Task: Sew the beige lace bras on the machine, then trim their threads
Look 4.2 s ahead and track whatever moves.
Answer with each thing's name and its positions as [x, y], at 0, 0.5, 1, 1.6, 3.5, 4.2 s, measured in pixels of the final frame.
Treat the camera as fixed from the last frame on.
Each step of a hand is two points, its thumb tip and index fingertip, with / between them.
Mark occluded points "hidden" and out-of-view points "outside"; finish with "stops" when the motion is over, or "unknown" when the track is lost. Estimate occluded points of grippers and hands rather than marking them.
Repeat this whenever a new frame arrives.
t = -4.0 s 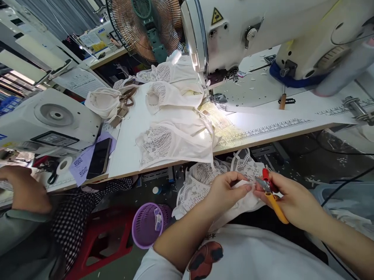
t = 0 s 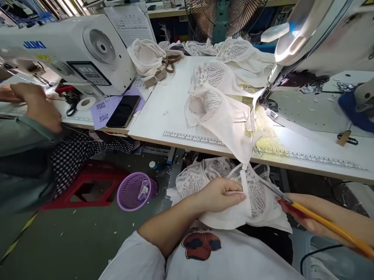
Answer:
orange and red handled scissors: [298, 200] [280, 203] [295, 222] [304, 216] [312, 215] [310, 217]
beige lace bra: [228, 210] [219, 215] [246, 221] [265, 220] [255, 210] [261, 208]
left hand: [245, 198]/[238, 206] [237, 204]/[232, 210] [266, 211]/[259, 220] [266, 207]/[260, 208] [260, 200]/[252, 202] [250, 192]/[247, 191]

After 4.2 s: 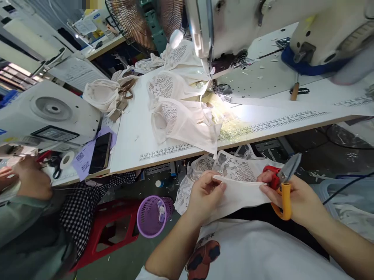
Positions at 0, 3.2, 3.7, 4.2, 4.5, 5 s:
orange and red handled scissors: [283, 185] hidden hidden hidden [223, 153] [243, 156]
beige lace bra: [237, 196] [247, 193] [224, 211] [227, 195] stops
left hand: [224, 185]/[222, 184] [223, 216]/[219, 185] [162, 243]/[169, 228] [195, 173]/[200, 168] [207, 157]/[212, 151] [217, 158]/[221, 156]

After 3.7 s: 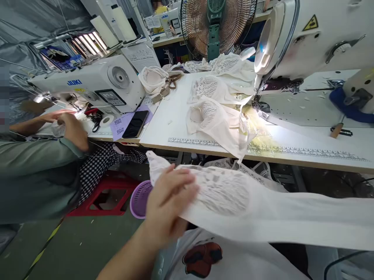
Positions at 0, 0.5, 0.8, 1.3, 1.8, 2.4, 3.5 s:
orange and red handled scissors: hidden hidden [249, 158] [272, 164] [274, 159] [273, 144] [268, 151]
beige lace bra: [217, 124] [217, 124] [216, 123] [217, 127] [217, 129] [223, 128] [224, 145]
left hand: [189, 200]/[202, 189] [223, 163]/[226, 161] [235, 155]/[238, 153] [248, 157]/[247, 158] [253, 160]/[252, 162] [260, 152]/[248, 157] [257, 186]/[273, 184]

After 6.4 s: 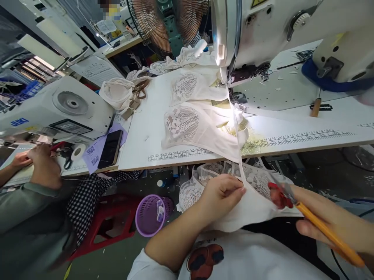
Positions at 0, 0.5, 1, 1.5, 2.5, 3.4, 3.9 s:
orange and red handled scissors: [301, 206] [280, 189] [273, 186] [270, 184] [288, 206] [279, 200] [284, 202]
beige lace bra: [243, 208] [225, 220] [223, 220] [230, 224] [242, 208] [249, 223] [247, 224]
left hand: [243, 189]/[246, 194] [233, 192]/[236, 202] [229, 193]/[229, 206] [242, 206]/[248, 211] [239, 190]/[225, 173] [254, 208]/[254, 215] [251, 207]/[248, 215]
right hand: [287, 221]/[278, 208] [278, 207]/[278, 201] [268, 206]/[282, 198] [261, 199]/[252, 192] [264, 204]/[269, 203] [265, 216]/[269, 207] [270, 218]/[267, 206]

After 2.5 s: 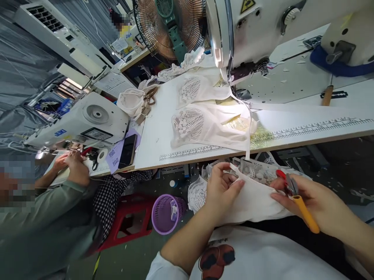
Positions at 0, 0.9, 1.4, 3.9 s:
orange and red handled scissors: [297, 198] [288, 193] [293, 194] [288, 200]
beige lace bra: [248, 201] [256, 215] [254, 215] [250, 207]
left hand: [244, 182]/[230, 167] [260, 199]/[260, 206] [257, 198]/[255, 206] [263, 187]/[259, 194]
right hand: [271, 196]/[278, 196] [274, 208]/[278, 201] [278, 210]/[276, 200] [265, 205]/[268, 195]

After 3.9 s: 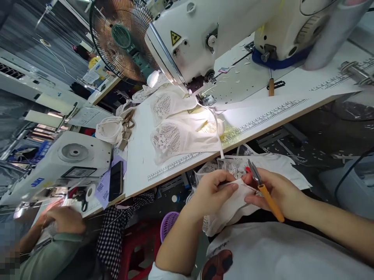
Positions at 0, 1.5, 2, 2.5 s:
orange and red handled scissors: [263, 189] [307, 187] [309, 187] [311, 187]
beige lace bra: [233, 206] [253, 193] stops
left hand: [238, 184]/[237, 191] [260, 175]/[256, 180] [257, 174]/[255, 181] [257, 174]/[254, 181]
right hand: [245, 200]/[248, 189] [303, 203]/[306, 202] unknown

